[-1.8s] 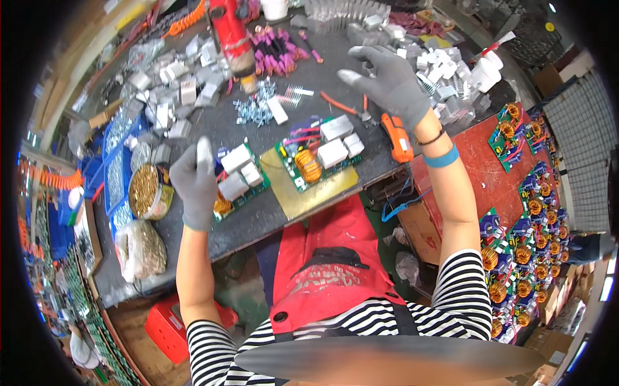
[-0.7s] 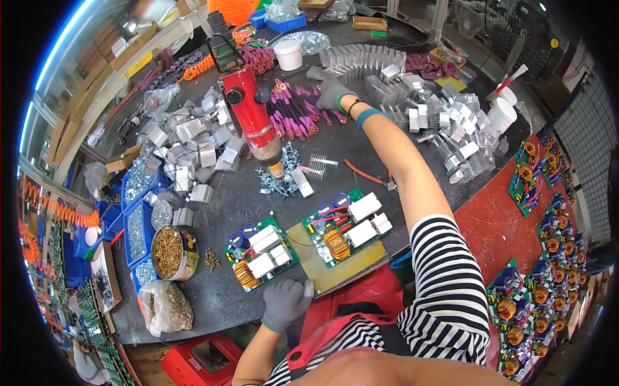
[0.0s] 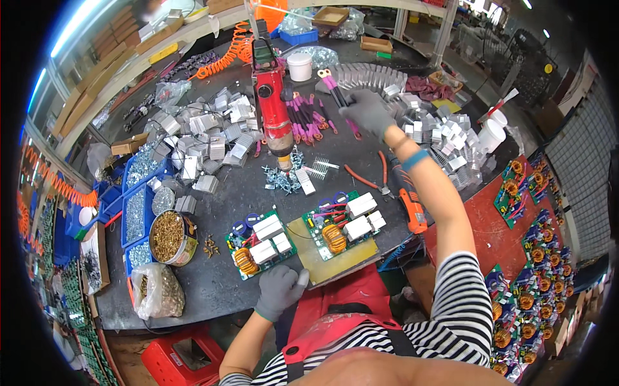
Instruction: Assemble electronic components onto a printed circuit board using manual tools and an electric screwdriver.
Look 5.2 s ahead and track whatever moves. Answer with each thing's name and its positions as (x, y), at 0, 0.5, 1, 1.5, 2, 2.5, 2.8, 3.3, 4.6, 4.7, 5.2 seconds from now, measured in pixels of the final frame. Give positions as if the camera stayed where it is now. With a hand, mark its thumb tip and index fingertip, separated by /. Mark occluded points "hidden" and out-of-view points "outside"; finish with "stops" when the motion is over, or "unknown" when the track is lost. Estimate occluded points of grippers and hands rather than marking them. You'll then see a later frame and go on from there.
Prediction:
red electric screwdriver: (273, 106) (273, 106) (273, 106) (273, 106) (273, 106) (273, 106) (273, 106) (281, 135) (261, 225) (263, 224) (271, 225)
black cable with pink ends: (332, 93) (251, 278) (207, 282) (212, 275) stops
black cable with pink ends: (340, 98) (280, 249) (287, 274) (292, 267) stops
left hand: (305, 274)/(294, 283) (265, 273)/(266, 263) (206, 275)/(211, 275) (216, 274)/(223, 273) (148, 276)/(144, 268) (147, 277)/(144, 272) (139, 273)/(136, 266) (137, 275)/(138, 272) (256, 285)/(273, 274) (259, 289)/(276, 276) (263, 291)/(275, 279)
right hand: (339, 114)/(348, 108) (303, 270)/(299, 253) (299, 274)/(288, 261) (307, 265)/(298, 254) (309, 220)/(301, 199) (313, 172)/(312, 152) (303, 111)/(309, 100) (251, 101)/(252, 92) (237, 248)/(226, 233) (237, 248)/(227, 232) (244, 244)/(236, 229)

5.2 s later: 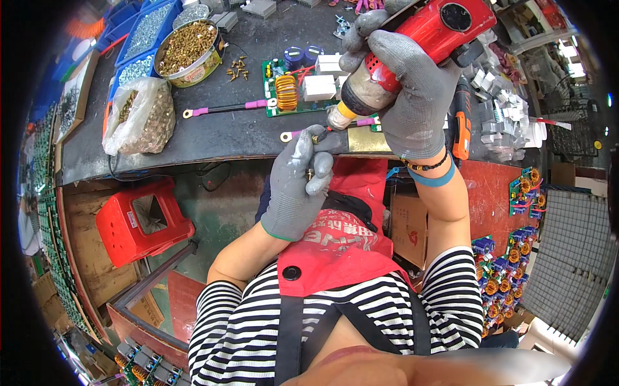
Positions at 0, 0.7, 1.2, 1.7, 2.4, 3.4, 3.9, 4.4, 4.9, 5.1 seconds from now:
red electric screwdriver: (411, 48) (419, 41) (412, 38) (417, 40) (332, 12) (252, 36) (252, 37) (287, 37) (308, 32) (394, 49)
small brass screws: (314, 141) (322, 140) (322, 143) (328, 139) hidden hidden hidden hidden hidden hidden
left hand: (304, 137)/(322, 128) (307, 144)/(321, 122) (308, 142)/(327, 128) (315, 133)/(336, 124) (255, 116)/(253, 101) (255, 115)/(264, 103) (255, 114)/(264, 102) (255, 114)/(264, 104) (237, 108)/(248, 90) (300, 144)/(307, 135)
right hand: (385, 42)/(371, 24) (395, 43)/(395, 9) (391, 45)/(390, 9) (393, 49)/(395, 10) outside (247, 45)/(253, 27) (245, 55)/(253, 35) (326, 33)/(282, 32) (300, 18)/outside (385, 46)/(360, 34)

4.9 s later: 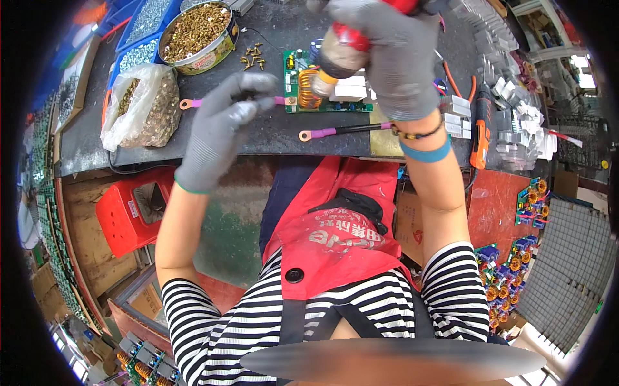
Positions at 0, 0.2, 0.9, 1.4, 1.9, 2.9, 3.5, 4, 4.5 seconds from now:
red electric screwdriver: (360, 27) (451, 63) (488, 109) (500, 130) (504, 122) (477, 82) (476, 92) (478, 97) (474, 98)
small brass screws: hidden hidden (374, 178) (383, 185) (447, 189) hidden hidden hidden hidden
left hand: (254, 102)/(266, 81) (322, 146)/(329, 135) (378, 190)/(376, 171) (386, 197)/(383, 179) (396, 194)/(388, 149) (355, 126)/(370, 114) stops
right hand: (338, 6)/outside (441, 57)/(415, 38) (470, 118)/(466, 85) (470, 136)/(479, 126) (458, 125)/(473, 113) (454, 67)/(465, 59) (440, 78)/(451, 68) (436, 83)/(452, 76) (439, 85)/(444, 72)

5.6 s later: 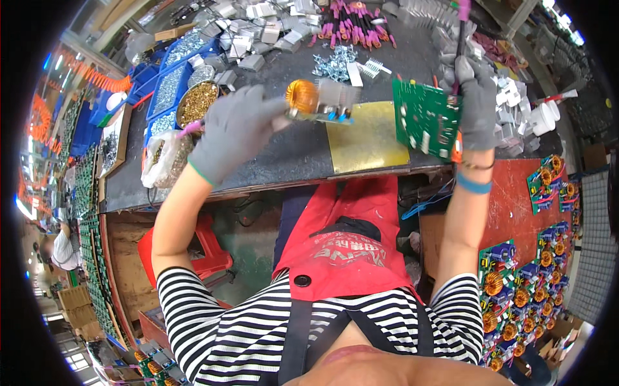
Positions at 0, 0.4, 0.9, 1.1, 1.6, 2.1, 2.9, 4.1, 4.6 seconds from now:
red electric screwdriver: (375, 27) (368, 1) (368, 1) (368, 1) (368, 1) (368, 1) (358, 13) (323, 43) (333, 47)
black cable with pink ends: (230, 116) (220, 118) (220, 130) stops
black cable with pink ends: (460, 46) (314, 117) (307, 108) (298, 108) stops
green circuit board with coil: (321, 102) (287, 128) (289, 129) (288, 130) (286, 129) (280, 126) stops
green circuit board with coil: (427, 120) (398, 135) (389, 129) (384, 122) (377, 118) stops
left hand: (278, 121)/(278, 107) (254, 115)/(250, 119) (267, 164)/(271, 98) (264, 162)/(271, 100) (267, 164)/(271, 100) (164, 101)/(161, 94) (166, 93)/(167, 93) (303, 146)/(316, 162) (303, 145)/(321, 160)
right hand: (445, 65)/(434, 66) (328, 117)/(336, 122) (387, 162)/(343, 104) (389, 156)/(337, 103) (389, 152)/(333, 105) (387, 48)/(390, 8) (347, 37)/(335, 19) (312, 40)/(293, 37) (311, 56)/(301, 44)

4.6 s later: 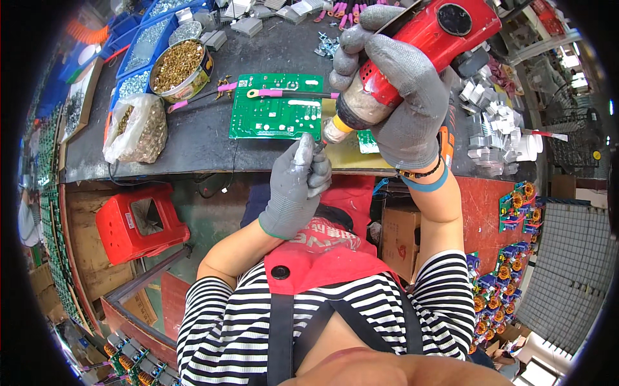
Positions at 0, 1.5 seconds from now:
red electric screwdriver: (411, 56) (339, 32)
left hand: (303, 136)/(319, 156) (230, 139)/(237, 139)
right hand: (372, 51)/(357, 29) (310, 35)/(315, 24)

